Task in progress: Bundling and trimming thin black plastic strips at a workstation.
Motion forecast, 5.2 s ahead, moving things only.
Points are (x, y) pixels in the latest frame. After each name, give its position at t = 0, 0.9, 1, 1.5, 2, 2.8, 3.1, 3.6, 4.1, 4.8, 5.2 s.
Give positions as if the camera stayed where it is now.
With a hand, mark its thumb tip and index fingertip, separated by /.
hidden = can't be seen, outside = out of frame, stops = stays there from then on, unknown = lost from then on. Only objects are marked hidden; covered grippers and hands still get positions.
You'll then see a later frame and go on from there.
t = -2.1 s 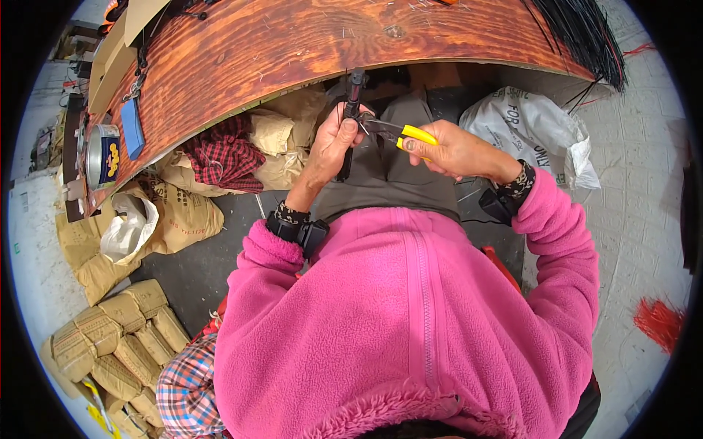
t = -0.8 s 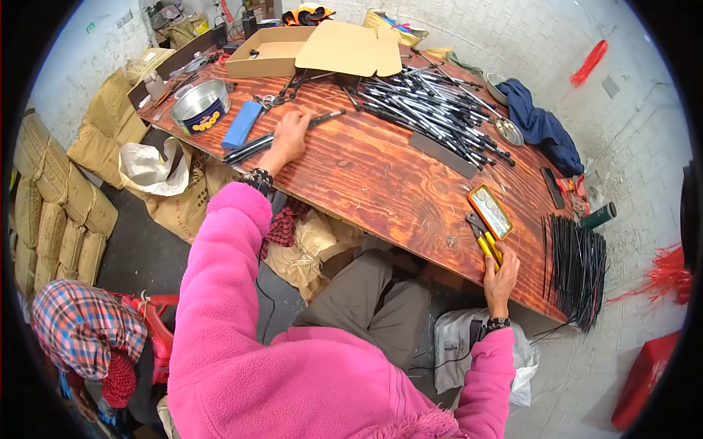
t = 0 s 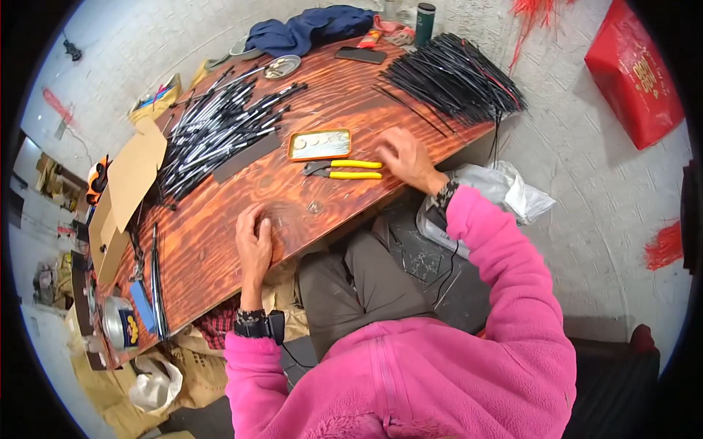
bundle of thin black ribs: hidden (409, 101) (411, 99) (415, 101) (407, 106) (402, 113) (400, 119) (414, 105) (412, 87) (431, 74) (409, 76)
right hand: (379, 152)/(383, 139) (402, 111)/(410, 94) (404, 106)/(410, 90) (410, 102)/(409, 93) (401, 107)/(404, 104) (393, 120)/(399, 111) (395, 126)/(398, 116) (408, 112)/(412, 102) (408, 91)/(408, 81) (430, 38)/(418, 50) (395, 64)/(403, 89)

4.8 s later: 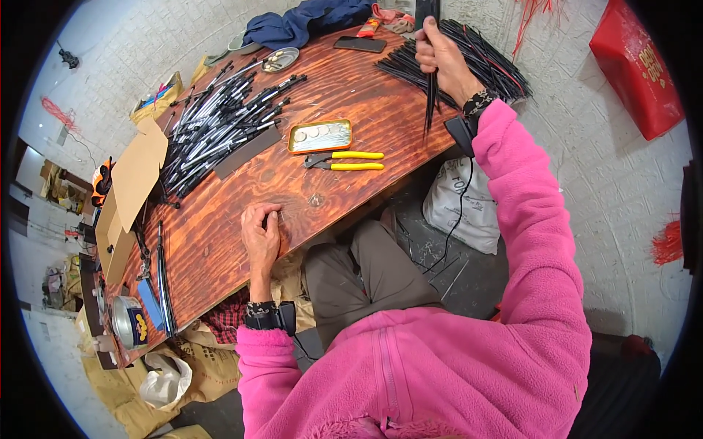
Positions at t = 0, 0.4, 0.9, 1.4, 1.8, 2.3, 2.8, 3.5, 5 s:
bundle of thin black ribs: (428, 60) (406, 63) (341, 257) (282, 263) (275, 258) (300, 251) (298, 257) (299, 258) (304, 271)
left hand: (273, 213)/(276, 210) (271, 213)/(274, 209) (352, 301)/(356, 283) (269, 253)/(273, 242) (246, 240)/(248, 227) (250, 283)/(259, 281) (346, 329)/(353, 328) (344, 315)/(348, 329) (309, 272)/(314, 272)
right hand: (426, 24)/(414, 36) (391, 51)/(400, 76) (325, 263)/(351, 266) (347, 281)/(361, 293) (352, 283)/(360, 296) (364, 273)/(368, 291) (362, 282)/(368, 298) (358, 291)/(367, 309) (366, 304)/(376, 315)

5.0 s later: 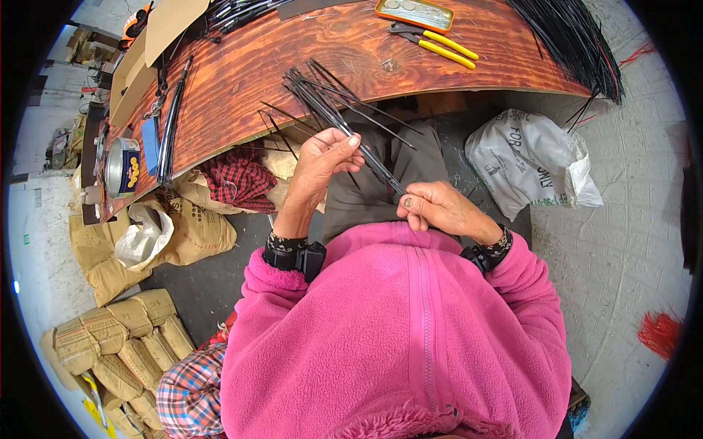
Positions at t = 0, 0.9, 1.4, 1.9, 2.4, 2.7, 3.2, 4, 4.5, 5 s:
bundle of thin black ribs: (347, 135) (356, 131) (360, 127) (363, 127) (363, 127) (352, 124) (365, 177) (335, 182) (370, 103) (385, 151)
left hand: (354, 137)/(356, 141) (357, 136)/(361, 133) (354, 134)/(357, 131) (351, 130)/(353, 129) (350, 130)/(355, 131) (344, 128)/(355, 119) (359, 164)/(376, 165) (338, 180)/(357, 177) (379, 128)/(394, 123) (398, 202)/(403, 196)
right hand: (404, 198)/(405, 215) (409, 178)/(404, 190) (416, 174)/(415, 180) (418, 174)/(418, 174) (419, 173)/(418, 173) (419, 181)/(417, 180) (427, 216)/(427, 217) (421, 194)/(425, 201) (399, 150)/(388, 154) (395, 201)/(385, 196)

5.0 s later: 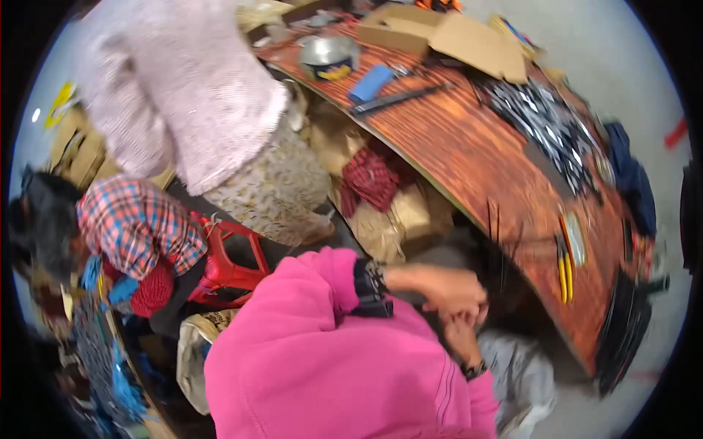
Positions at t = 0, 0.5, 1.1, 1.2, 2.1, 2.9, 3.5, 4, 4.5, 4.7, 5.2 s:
bundle of thin black ribs: (483, 285) (508, 264) (518, 256) (516, 255) (518, 248) (529, 245) (529, 248) (528, 251) (531, 249) (533, 249) (540, 249)
few loose black ribs: hidden hidden hidden hidden (600, 320) (599, 303) (584, 286) (586, 284) (583, 297) (581, 297) (601, 315)
left hand: (469, 319)/(470, 318) (521, 273)/(525, 280) (534, 251)/(543, 250) (534, 248)/(543, 247) (527, 236)/(530, 234) (535, 230)/(536, 229) unknown
right hand: (446, 315)/(443, 305) (499, 294)/(485, 287) (514, 289)/(501, 292) (513, 289)/(500, 291) (600, 314)/(603, 315) (610, 296)/(608, 300) (612, 287)/(608, 291) (593, 288)/(595, 291) (593, 300)/(594, 305) (586, 300)/(587, 306) (597, 312)/(596, 316)

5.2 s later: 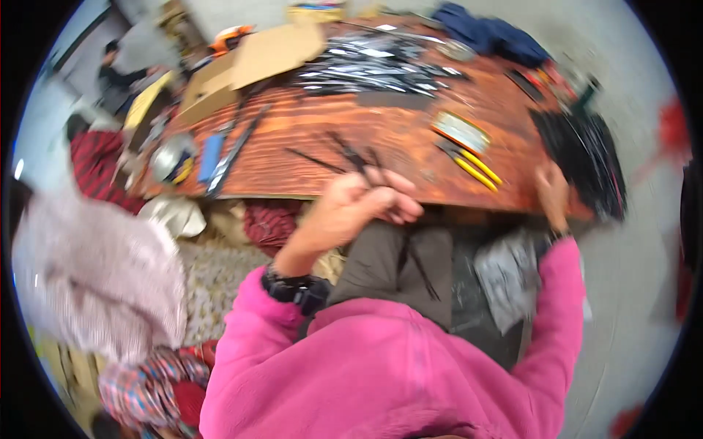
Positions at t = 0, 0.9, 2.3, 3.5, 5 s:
bundle of thin black ribs: (379, 192) (367, 198) (403, 146) (356, 198) (379, 170)
few loose black ribs: (544, 165) (444, 153) hidden hidden hidden
left hand: (386, 191)/(403, 188) (376, 190)/(401, 190) (404, 148)/(423, 163) (321, 194)/(337, 173) (372, 183)/(390, 161)
right hand: (536, 167)/(539, 171) (460, 193)/(462, 192) (423, 166)/(411, 171) (392, 185)/(384, 206) (399, 201)/(389, 211)

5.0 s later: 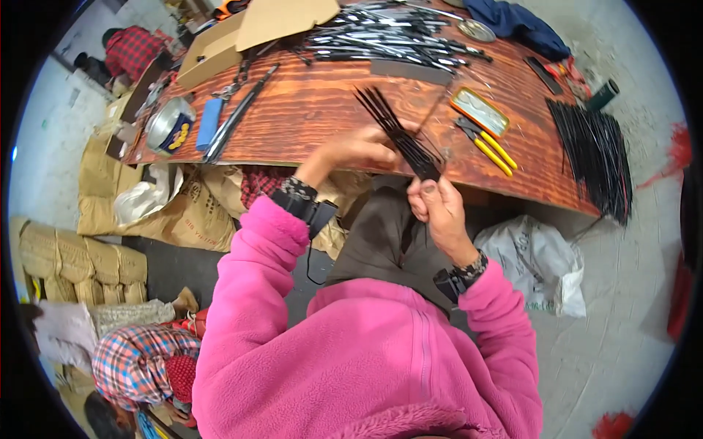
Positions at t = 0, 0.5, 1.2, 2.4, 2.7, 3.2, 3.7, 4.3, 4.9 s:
left hand: (396, 156)/(418, 135) (406, 133)/(416, 135) (413, 134)/(417, 139) (404, 133)/(411, 135) (408, 134)/(413, 139) (399, 130)/(403, 104) (390, 120)/(396, 113) (395, 112)/(399, 105) (387, 101)/(386, 99)
right hand: (428, 181)/(413, 191) (404, 196)/(394, 204) (404, 204)/(399, 211) (422, 198)/(416, 196) (424, 126)/(424, 115) (392, 127)/(393, 123) (390, 129)/(402, 126) (390, 126)/(408, 128) (390, 123)/(400, 123)

